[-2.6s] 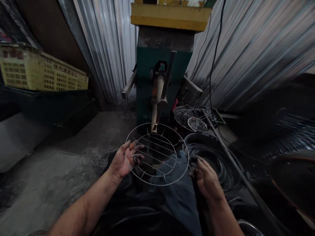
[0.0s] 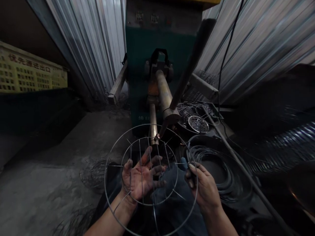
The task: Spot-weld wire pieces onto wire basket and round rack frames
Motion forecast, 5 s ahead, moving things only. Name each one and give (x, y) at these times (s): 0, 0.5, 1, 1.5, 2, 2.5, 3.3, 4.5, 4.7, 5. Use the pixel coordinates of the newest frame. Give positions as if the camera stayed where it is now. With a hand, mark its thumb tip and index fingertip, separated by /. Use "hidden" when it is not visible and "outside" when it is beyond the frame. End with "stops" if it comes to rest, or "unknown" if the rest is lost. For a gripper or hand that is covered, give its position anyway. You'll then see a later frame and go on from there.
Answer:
round wire rack: (151, 176) (148, 175) (143, 172) (141, 170) (140, 166) (141, 165) (136, 158) (142, 168) (142, 167) (144, 165)
left hand: (133, 158)/(152, 148) (132, 157)/(151, 147) (126, 155)/(149, 144) (123, 152)/(146, 142) (125, 148)/(146, 139) (125, 149)/(147, 139) (123, 149)/(136, 133) (152, 194)/(133, 140) (156, 189)/(131, 141) (159, 185)/(132, 142)
right hand: (188, 165)/(190, 164) (176, 144)/(177, 140) (167, 135)/(169, 133) (163, 132)/(165, 131) (163, 131)/(164, 128) (173, 142)/(173, 135) (167, 130)/(166, 130) (166, 133)/(165, 134) (161, 128)/(160, 131) (159, 128)/(162, 132)

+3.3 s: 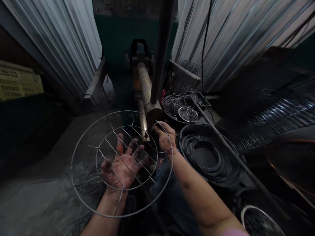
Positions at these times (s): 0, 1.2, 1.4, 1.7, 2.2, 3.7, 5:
round wire rack: (124, 161) (131, 171) (131, 169) (134, 167) (135, 166) (146, 176) (128, 169)
left hand: (108, 154)/(122, 134) (142, 197)/(119, 143) (146, 191)/(116, 145) (148, 186)/(118, 145) (147, 170)/(146, 149) (139, 158)/(149, 146) (125, 156)/(131, 142)
right hand: (154, 126)/(153, 127) (153, 129)/(152, 131) (148, 125)/(148, 128) (147, 125)/(150, 129) (167, 146)/(167, 137) (171, 143)/(173, 140) (151, 130)/(152, 129)

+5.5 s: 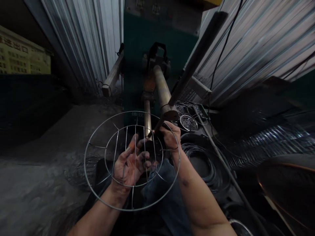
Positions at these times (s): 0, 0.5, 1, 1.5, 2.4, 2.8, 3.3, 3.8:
round wire rack: (133, 158) (133, 157) (131, 160) (128, 153) (131, 159) (129, 159) (130, 156) (132, 158)
left hand: (132, 148)/(138, 136) (129, 143)/(140, 134) (136, 150)/(141, 134) (130, 142)/(136, 129) (137, 157)/(139, 134) (138, 159)/(133, 136) (138, 154)/(131, 135) (139, 157)/(132, 138)
right hand: (158, 126)/(157, 125) (164, 141)/(165, 133) (167, 137)/(169, 136) (161, 131)/(162, 130) (170, 146)/(170, 144) (161, 134)/(162, 133) (158, 129)/(158, 126) (158, 130)/(159, 127)

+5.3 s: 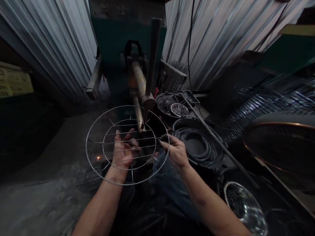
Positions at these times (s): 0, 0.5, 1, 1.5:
left hand: (119, 131)/(133, 131) (117, 144)/(123, 140) (125, 148)/(125, 138) (77, 172)/(46, 160)
right hand: (160, 145)/(161, 139) (160, 153)/(166, 136) (162, 144)/(164, 136) (173, 155)/(172, 149)

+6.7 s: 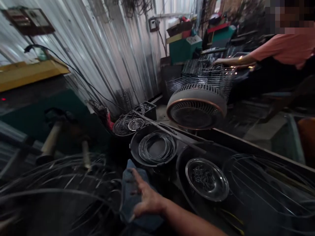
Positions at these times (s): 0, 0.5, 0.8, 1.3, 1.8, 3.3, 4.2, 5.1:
round wire rack: hidden hidden hidden hidden (120, 172) (76, 219) (53, 231) (19, 231)
right hand: (130, 222)/(130, 167) (175, 140)/(171, 138) (160, 146)/(165, 142) (160, 137)/(164, 139) (132, 181)/(136, 175) (91, 215)/(101, 203) (85, 198)/(93, 194) (66, 191)/(74, 185)

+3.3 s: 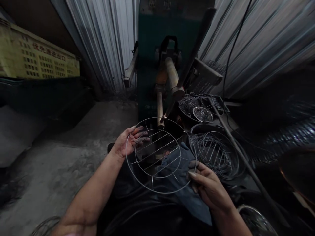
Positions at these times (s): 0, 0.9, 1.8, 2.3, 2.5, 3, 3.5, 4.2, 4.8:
round wire rack: (161, 155) (145, 146) (131, 127) (140, 143) (140, 137) (151, 138) (149, 138) (149, 139) (148, 135)
left hand: (135, 128)/(143, 128) (120, 130)/(126, 128) unknown
right hand: (189, 172)/(188, 165) (180, 150)/(179, 149) (171, 130)/(170, 128) (174, 127)/(173, 127) (172, 126)/(172, 126) (185, 119)/(185, 119) (176, 123)/(179, 117) (169, 112)/(169, 112) (168, 108)/(168, 110)

